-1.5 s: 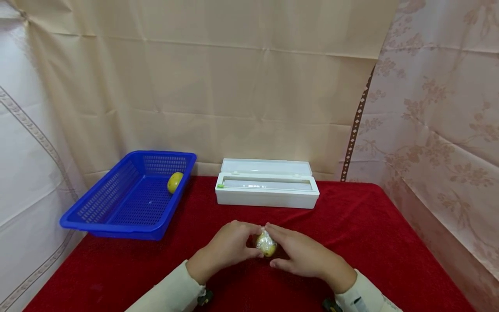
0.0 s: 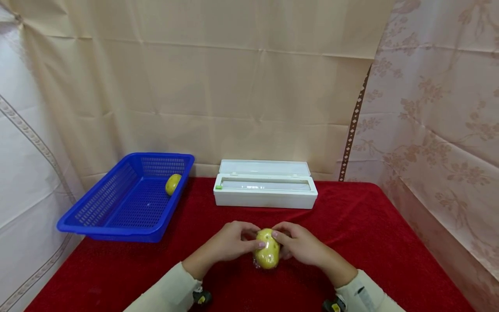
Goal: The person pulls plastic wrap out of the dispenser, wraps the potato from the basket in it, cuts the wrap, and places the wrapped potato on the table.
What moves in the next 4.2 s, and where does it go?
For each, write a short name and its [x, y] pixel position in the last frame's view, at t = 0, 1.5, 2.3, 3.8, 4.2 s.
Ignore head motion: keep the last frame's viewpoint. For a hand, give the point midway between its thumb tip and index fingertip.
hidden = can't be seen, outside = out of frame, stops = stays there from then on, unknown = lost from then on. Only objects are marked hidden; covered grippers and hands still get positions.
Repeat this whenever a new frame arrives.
yellow potato in plastic wrap: [267, 249] [293, 235] [331, 212] [336, 200] [336, 200]
left hand: [265, 239] [287, 227] [322, 209] [333, 209] [292, 183]
right hand: [270, 234] [297, 230] [338, 210] [352, 189] [345, 175]

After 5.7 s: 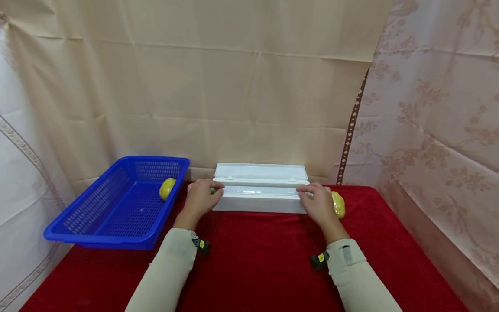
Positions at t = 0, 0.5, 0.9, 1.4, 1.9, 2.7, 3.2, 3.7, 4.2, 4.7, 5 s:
clear plastic wrap sheet: hidden hidden hidden hidden [261, 187] [263, 186] [263, 182] [264, 181] [264, 180] stops
left hand: [224, 189] [225, 188] [226, 186] [226, 186] [224, 184] [219, 177] [218, 172] [216, 167] [214, 164] [212, 162] [210, 160]
right hand: [300, 191] [301, 188] [301, 187] [301, 188] [303, 186] [309, 180] [312, 176] [318, 171] [323, 167] [328, 163] [332, 162]

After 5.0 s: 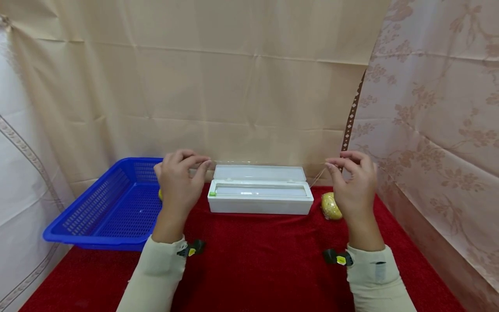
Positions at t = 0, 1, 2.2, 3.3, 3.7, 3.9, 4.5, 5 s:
clear plastic wrap sheet: [265, 178] [266, 175] [269, 178] [267, 223] [266, 258] [265, 263] stops
left hand: [210, 161] [203, 157] [191, 160] [188, 247] [197, 308] outside outside outside
right hand: [329, 162] [343, 159] [367, 161] [369, 259] outside outside outside outside

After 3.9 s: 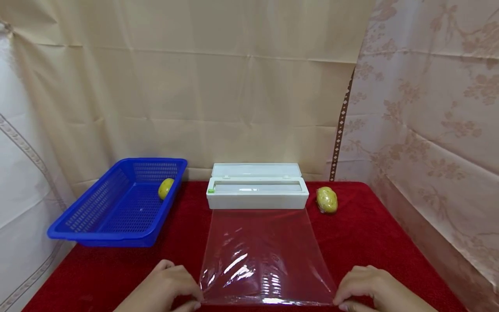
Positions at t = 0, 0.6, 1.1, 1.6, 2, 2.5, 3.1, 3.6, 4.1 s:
left hand: [203, 303] [206, 308] [211, 304] [214, 300] [208, 248] [191, 200] [172, 169] [165, 177] [167, 183]
right hand: [340, 307] [324, 308] [323, 309] [309, 262] [295, 242] [293, 232] [295, 237] stops

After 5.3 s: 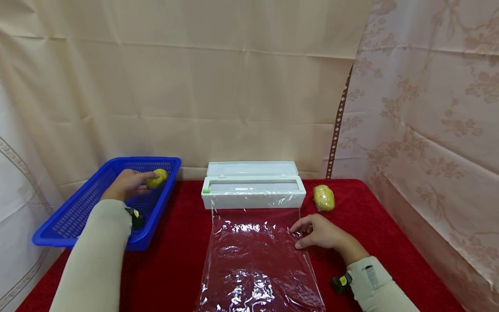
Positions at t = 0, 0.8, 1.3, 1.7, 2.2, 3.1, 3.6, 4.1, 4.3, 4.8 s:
yellow potato: [156, 179] [162, 151] [191, 172] [213, 197] [239, 226] [259, 261] [261, 270] [261, 268] stops
left hand: [154, 176] [161, 150] [188, 172] [210, 197] [237, 225] [256, 261] [258, 270] [257, 268] [257, 268] [256, 264]

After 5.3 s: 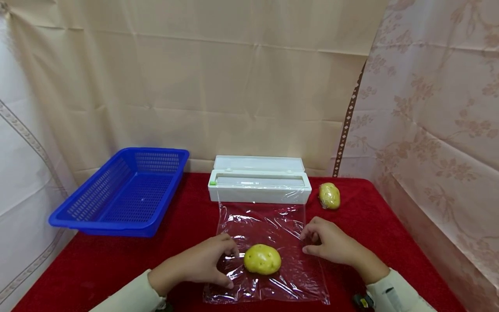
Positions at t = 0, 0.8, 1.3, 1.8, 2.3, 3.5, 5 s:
yellow potato: [262, 259] [262, 259] [262, 259] [257, 260] [257, 256] [256, 242] [256, 253]
clear plastic wrap sheet: [264, 248] [263, 245] [262, 241] [260, 234] [261, 232] [260, 223] [260, 229]
left hand: [237, 273] [214, 301] [213, 286] [217, 262] [218, 245] [226, 241] [222, 243]
right hand: [303, 246] [310, 302] [312, 297] [311, 273] [303, 255] [294, 246] [295, 249]

